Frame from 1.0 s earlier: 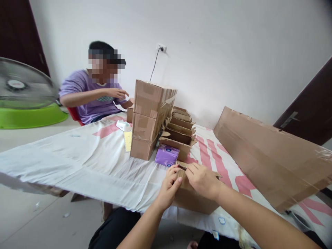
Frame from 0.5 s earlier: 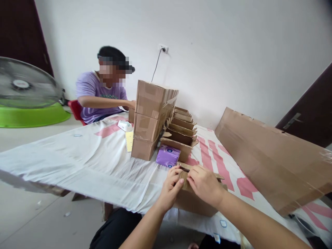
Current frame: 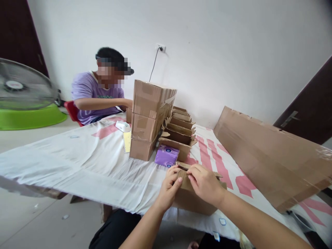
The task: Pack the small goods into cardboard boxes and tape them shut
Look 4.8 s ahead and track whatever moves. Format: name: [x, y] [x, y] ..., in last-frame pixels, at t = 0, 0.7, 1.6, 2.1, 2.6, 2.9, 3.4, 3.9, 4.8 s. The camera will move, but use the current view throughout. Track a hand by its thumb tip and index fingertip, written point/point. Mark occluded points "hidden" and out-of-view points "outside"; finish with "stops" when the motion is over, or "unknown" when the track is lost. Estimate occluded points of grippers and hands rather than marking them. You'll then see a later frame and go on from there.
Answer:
left hand: [182, 179]/[186, 182] [182, 177]/[186, 180] [182, 178]/[187, 178] [183, 179]/[187, 175] [184, 179]/[188, 178] [184, 184]/[186, 189] [183, 184]/[186, 186] [183, 187]/[185, 188] [181, 180]/[186, 179]
right hand: [192, 175]/[188, 177] [190, 178]/[188, 181] [192, 176]/[189, 180] [200, 171]/[196, 169] [199, 167]/[198, 170] [205, 161]/[205, 159] [204, 178]/[198, 182] [196, 174]/[195, 180] [195, 170]/[190, 172]

